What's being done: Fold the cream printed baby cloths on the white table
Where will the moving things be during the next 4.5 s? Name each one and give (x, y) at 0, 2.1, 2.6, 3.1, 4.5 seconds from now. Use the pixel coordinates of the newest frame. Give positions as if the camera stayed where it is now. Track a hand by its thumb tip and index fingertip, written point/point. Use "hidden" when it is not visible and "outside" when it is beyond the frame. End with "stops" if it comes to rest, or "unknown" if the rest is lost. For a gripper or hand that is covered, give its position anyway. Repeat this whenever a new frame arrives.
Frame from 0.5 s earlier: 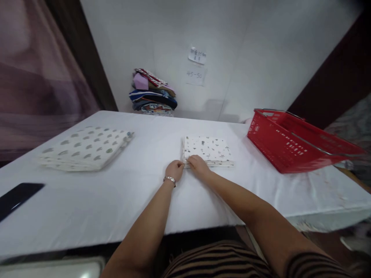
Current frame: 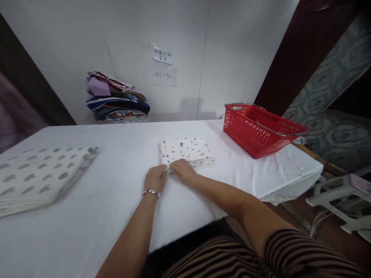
folded cream cloth with small prints: (186, 151) (187, 153) (178, 164) (179, 165) (185, 158)
left hand: (165, 171)/(167, 166) (168, 165)/(165, 165) (149, 163)/(148, 165) (146, 164)/(147, 164) (170, 171)/(171, 172)
right hand: (174, 170)/(169, 168) (210, 157)/(213, 159) (202, 180)/(205, 178) (198, 154)/(198, 151) (173, 169)/(174, 170)

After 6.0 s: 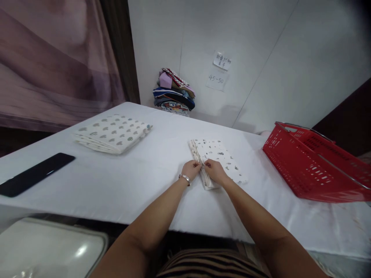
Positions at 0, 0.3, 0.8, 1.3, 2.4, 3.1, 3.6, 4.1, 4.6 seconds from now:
left hand: (200, 166)/(201, 167) (202, 164)/(202, 167) (201, 165)/(201, 167) (203, 163)/(201, 168) (199, 153)/(198, 157) (202, 160)/(195, 160) (215, 181)/(210, 180) (224, 189)/(226, 180) (223, 187)/(224, 182)
right hand: (207, 167)/(204, 168) (206, 166)/(204, 167) (210, 163)/(206, 163) (208, 166)/(204, 166) (217, 167)/(215, 163) (233, 165)/(235, 162) (237, 165)/(239, 163) (247, 178)/(245, 166) (249, 174)/(245, 166)

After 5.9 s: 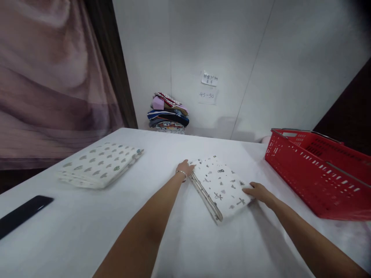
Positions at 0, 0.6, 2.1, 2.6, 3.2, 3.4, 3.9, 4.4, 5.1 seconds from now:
folded cream cloth with small prints: (220, 185) (226, 183) (221, 182) (211, 183) (217, 183) stops
left hand: (194, 166)/(188, 160) (204, 186)/(196, 186) (195, 180)/(189, 176) (196, 190)/(185, 184) (194, 197)/(186, 188) (194, 198)/(187, 189) (182, 171)/(184, 165) (188, 167)/(191, 164) (186, 167)/(188, 165)
right hand: (244, 189)/(245, 189) (231, 169)/(228, 162) (238, 179)/(245, 169) (224, 176)/(224, 166) (197, 214)/(192, 194) (197, 214)/(191, 195) (198, 211)/(193, 198) stops

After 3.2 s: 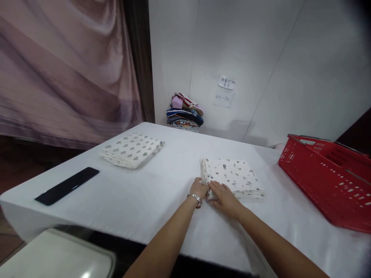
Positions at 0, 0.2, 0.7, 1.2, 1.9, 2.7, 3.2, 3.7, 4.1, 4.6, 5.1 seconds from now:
left hand: (209, 186)/(201, 179) (209, 187)/(202, 179) (198, 164)/(199, 159) (203, 161)/(206, 159) (201, 160)/(203, 159) (209, 165)/(202, 166) (206, 167)/(202, 168) unknown

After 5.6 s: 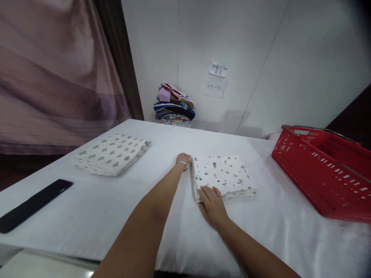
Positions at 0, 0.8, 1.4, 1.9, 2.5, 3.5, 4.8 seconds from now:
left hand: (190, 157)/(190, 158) (208, 192)/(209, 184) (206, 198)/(210, 190) (204, 198)/(208, 194) (203, 198)/(207, 193) (212, 196)/(215, 195) (194, 178)/(195, 179)
right hand: (202, 202)/(197, 191) (206, 204)/(204, 188) (256, 180)/(256, 186) unknown

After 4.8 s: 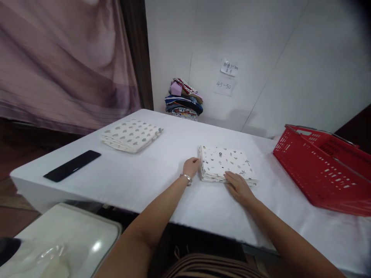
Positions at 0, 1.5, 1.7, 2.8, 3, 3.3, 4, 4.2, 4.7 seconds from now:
left hand: (200, 161)/(201, 162) (199, 149)/(202, 147) (198, 149)/(201, 147) (204, 146)/(199, 148) (202, 146)/(199, 148) (200, 146)/(196, 147) (201, 148)/(197, 153) (204, 154)/(199, 159) (213, 155)/(211, 150)
right hand: (229, 184)/(223, 175) (209, 184)/(204, 171) stops

